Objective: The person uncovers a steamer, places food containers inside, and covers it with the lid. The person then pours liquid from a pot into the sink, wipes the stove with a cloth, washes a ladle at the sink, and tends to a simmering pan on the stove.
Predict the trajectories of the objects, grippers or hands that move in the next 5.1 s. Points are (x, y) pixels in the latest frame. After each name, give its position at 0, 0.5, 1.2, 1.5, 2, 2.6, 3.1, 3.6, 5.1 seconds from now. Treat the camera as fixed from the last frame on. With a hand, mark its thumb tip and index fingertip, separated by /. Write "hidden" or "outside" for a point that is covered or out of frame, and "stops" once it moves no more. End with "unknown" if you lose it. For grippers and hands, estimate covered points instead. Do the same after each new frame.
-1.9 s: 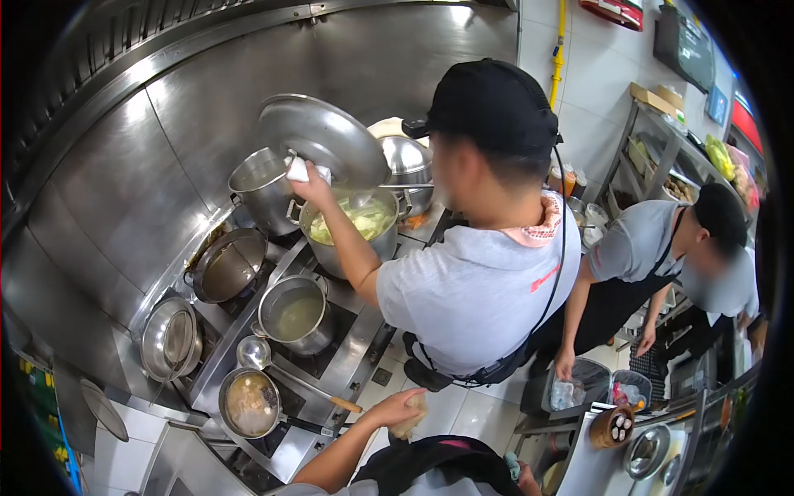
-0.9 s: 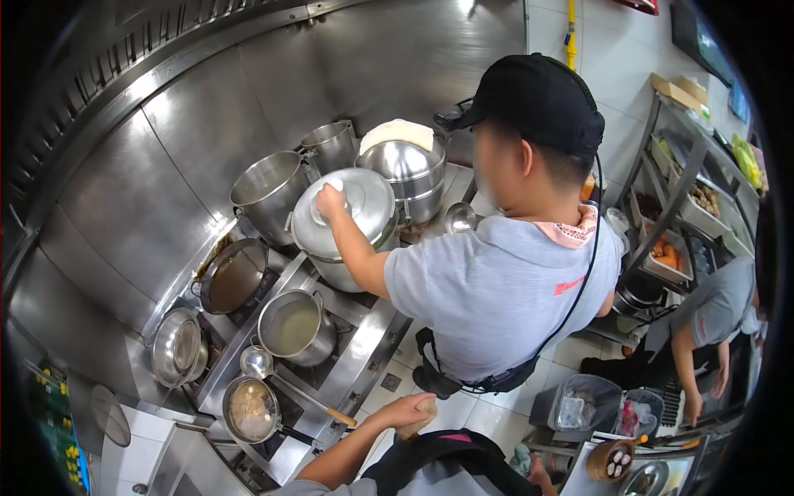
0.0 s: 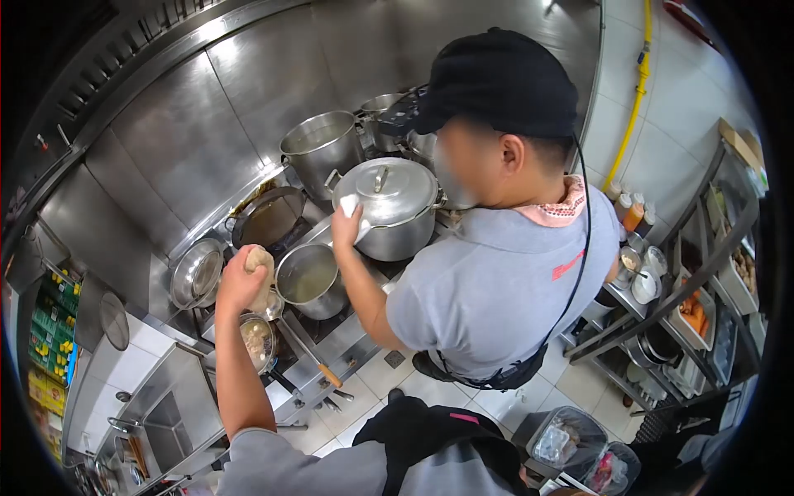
domed steel steamer lid: (424, 144) (424, 144) (424, 144) (424, 144) (424, 144) (471, 119) (459, 109) (364, 105) (347, 113)
cream towel: (427, 112) (427, 112) (427, 112) (427, 112) (427, 112) (475, 102) (464, 94) (374, 88) (351, 92)
tan rag: (259, 275) (257, 310) hidden hidden hidden hidden (438, 90) (358, 78) (455, 127)
green rag: (501, 455) (507, 448) (566, 364) (559, 345) (568, 298) (562, 252) (533, 231) (532, 217) (520, 165)
left hand: (261, 271)/(260, 253) (262, 308)/(262, 298) (394, 419)/(389, 425) (437, 396)/(432, 403) (506, 353)/(499, 364) (465, 100)/(452, 95) (453, 82)/(441, 77) (370, 70)/(362, 73) (447, 131)/(454, 126)
right hand: (512, 452)/(501, 453) (520, 437)/(509, 436) (573, 355)/(566, 359) (565, 334)/(559, 338) (567, 289)/(562, 294) (563, 243)/(559, 246) (538, 221)/(534, 228) (535, 209)/(531, 215) (523, 161)/(522, 163)

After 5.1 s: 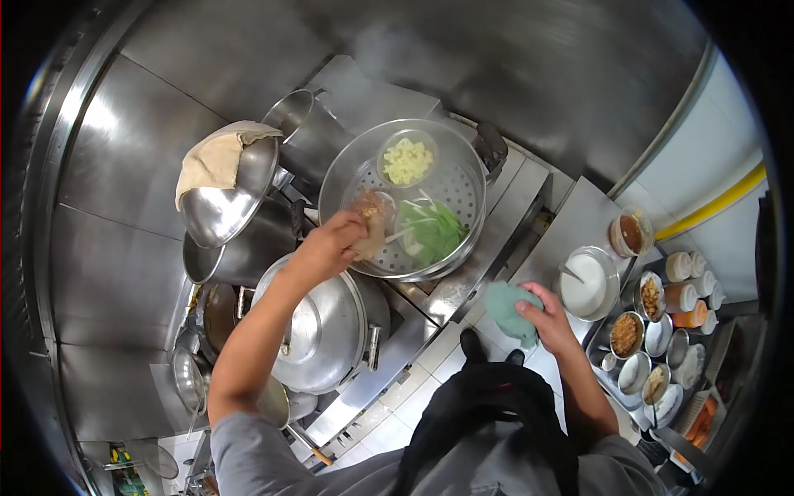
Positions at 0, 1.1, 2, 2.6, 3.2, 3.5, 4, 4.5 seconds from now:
tan rag: (367, 233) (412, 259) outside (350, 430) (357, 442) (240, 443) (248, 409) (239, 461)
green rag: (511, 311) (579, 367) (518, 373) (362, 423) (290, 397) (292, 392) (292, 404) (295, 454)
small steel stockpot: (280, 404) (280, 404) (280, 404) (280, 404) (280, 404) (273, 395) (279, 399) (281, 447)
plate of leafy greens: (431, 232) (431, 223) (449, 196) stops
left hand: (350, 255)/(363, 238) (407, 241)/(400, 245) outside/(264, 495) (342, 434)/(342, 428) (347, 439)/(349, 436) (238, 442)/(239, 437) (238, 403)/(242, 400) (226, 452)/(228, 447)
right hand: (519, 306)/(518, 296) (589, 363)/(586, 357) (528, 359)/(514, 362) (358, 411)/(352, 414) (284, 390)/(287, 385) (282, 390)/(292, 384) (284, 401)/(292, 397) (288, 452)/(295, 448)

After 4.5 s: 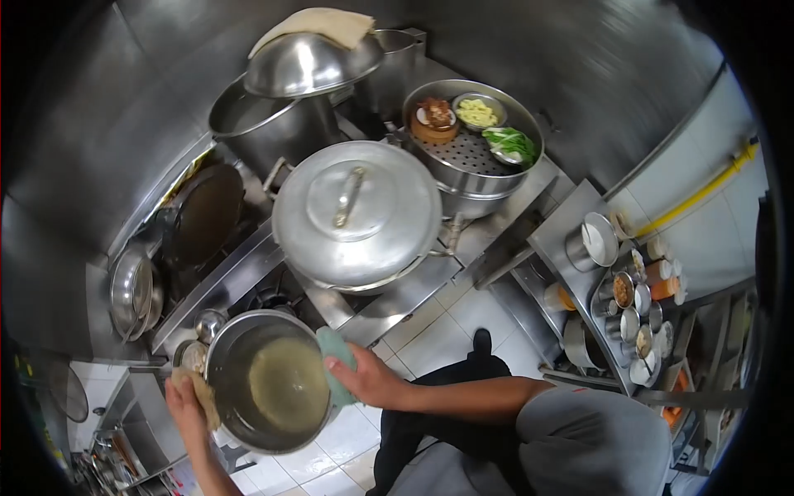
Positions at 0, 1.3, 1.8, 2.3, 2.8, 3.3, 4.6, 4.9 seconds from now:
tan rag: (198, 397) (461, 178) (447, 173) (449, 165) (445, 160) (432, 161) (456, 153) (432, 165)
green rag: (336, 365) (581, 168) (569, 152) (564, 149) (560, 150) (558, 153) (593, 167) (583, 160)
small steel stockpot: (268, 382) (493, 216) (489, 214) (489, 213) (485, 215) (481, 219) (497, 216) (484, 224)
left hand: (184, 377)/(184, 372) (458, 150)/(451, 160) (446, 152)/(440, 162) (447, 145)/(447, 156) (443, 141)/(445, 153) (433, 145)/(435, 154) (458, 134)/(455, 144) (432, 141)/(435, 153)
right hand: (331, 357)/(331, 358) (574, 146)/(567, 155) (558, 131)/(553, 141) (549, 127)/(545, 135) (545, 128)/(544, 134) (543, 131)/(542, 137) (594, 158)/(582, 161) (581, 146)/(571, 150)

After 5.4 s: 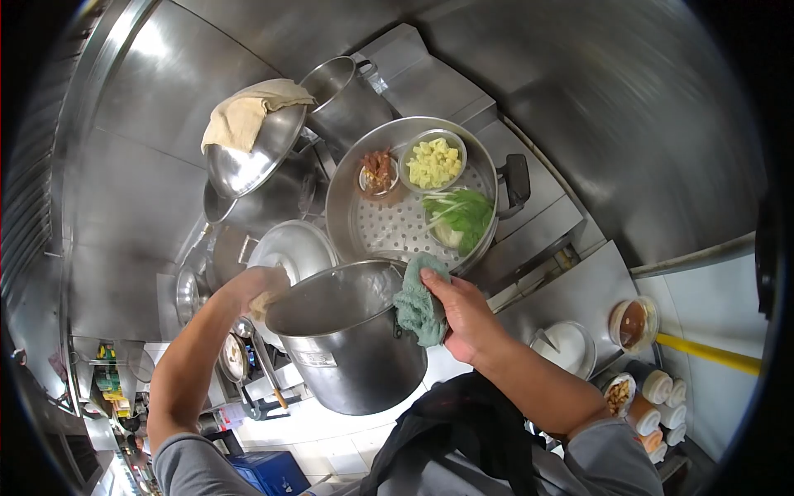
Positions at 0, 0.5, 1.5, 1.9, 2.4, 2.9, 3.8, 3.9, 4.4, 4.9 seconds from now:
tan rag: (266, 298) (268, 283) (258, 279) (258, 279) (253, 288) (252, 317) (292, 394) (296, 404) (270, 401) (226, 337)
green rag: (422, 299) (423, 289) (415, 283) (418, 284) (419, 294) (423, 322) (423, 467) (423, 475) (351, 449) (275, 371)
small steel stockpot: (345, 332) (344, 325) (333, 322) (336, 322) (337, 323) (336, 335) (320, 453) (323, 461) (295, 429) (244, 352)
left hand: (282, 269)/(288, 278) (289, 260)/(291, 269) (278, 261)/(279, 273) (279, 261)/(280, 268) (268, 268)/(275, 277) (263, 297)/(267, 301) (292, 390)/(296, 380) (296, 402)/(300, 389) (270, 397)/(269, 390) (226, 333)/(226, 328)
right hand: (427, 270)/(413, 274) (431, 259)/(418, 265) (423, 258)/(407, 264) (425, 259)/(412, 267) (422, 274)/(409, 278) (424, 308)/(411, 306) (423, 468)/(431, 450) (419, 476)/(430, 458) (346, 447)/(350, 436) (268, 370)/(274, 363)

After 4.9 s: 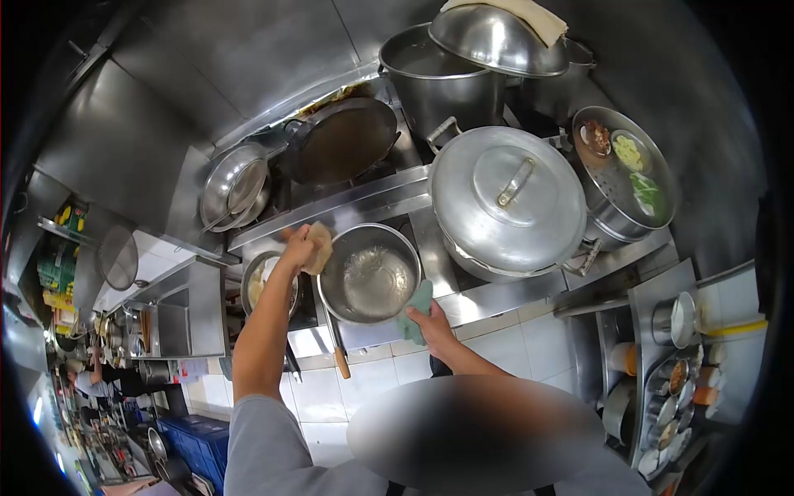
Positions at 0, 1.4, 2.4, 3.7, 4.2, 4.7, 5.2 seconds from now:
domed steel steamer lid: (499, 37) (505, 44) (648, 161) hidden hidden hidden hidden
cream towel: (515, 12) (519, 19) (667, 149) hidden hidden hidden hidden
tan rag: (318, 248) (501, 2) (657, 108) hidden hidden outside outside
green rag: (416, 312) (582, 305) (599, 364) hidden outside outside outside
small steel stockpot: (368, 274) (398, 261) stops
left hand: (322, 240)/(321, 234) outside (678, 117)/(670, 97) unknown
right hand: (409, 309)/(412, 302) (587, 299)/(579, 298) (597, 359)/(591, 361) unknown

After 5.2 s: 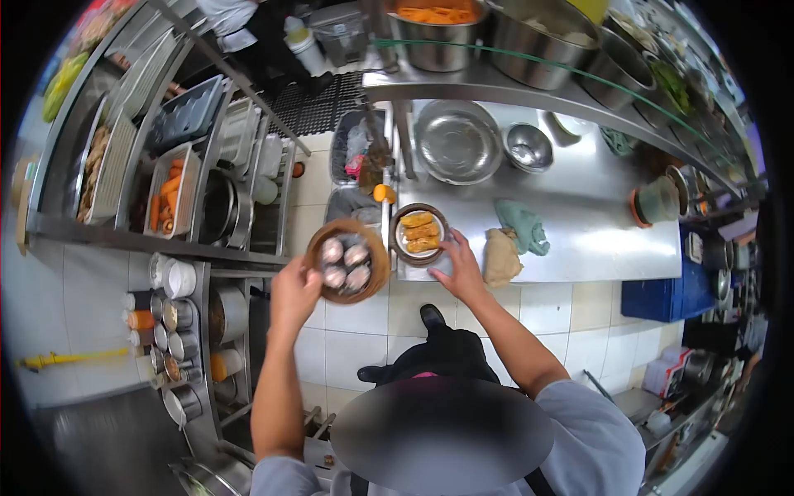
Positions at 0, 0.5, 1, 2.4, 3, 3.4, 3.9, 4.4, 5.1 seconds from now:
bamboo basket of dumplings: (346, 262) (222, 438) outside outside outside outside outside outside hidden
bamboo basket of yellow rolls: (419, 234) (430, 228) (274, 353) outside hidden hidden hidden hidden hidden
left hand: (312, 274)/(310, 264) (202, 463)/(203, 462) outside outside outside outside outside outside outside
right hand: (436, 269)/(446, 245) (439, 251)/(450, 220) (290, 368)/(257, 345) outside (206, 412)/(205, 406) (245, 348)/(248, 347) (233, 361)/(238, 357) (245, 365)/(249, 364) (371, 371)/(375, 371)

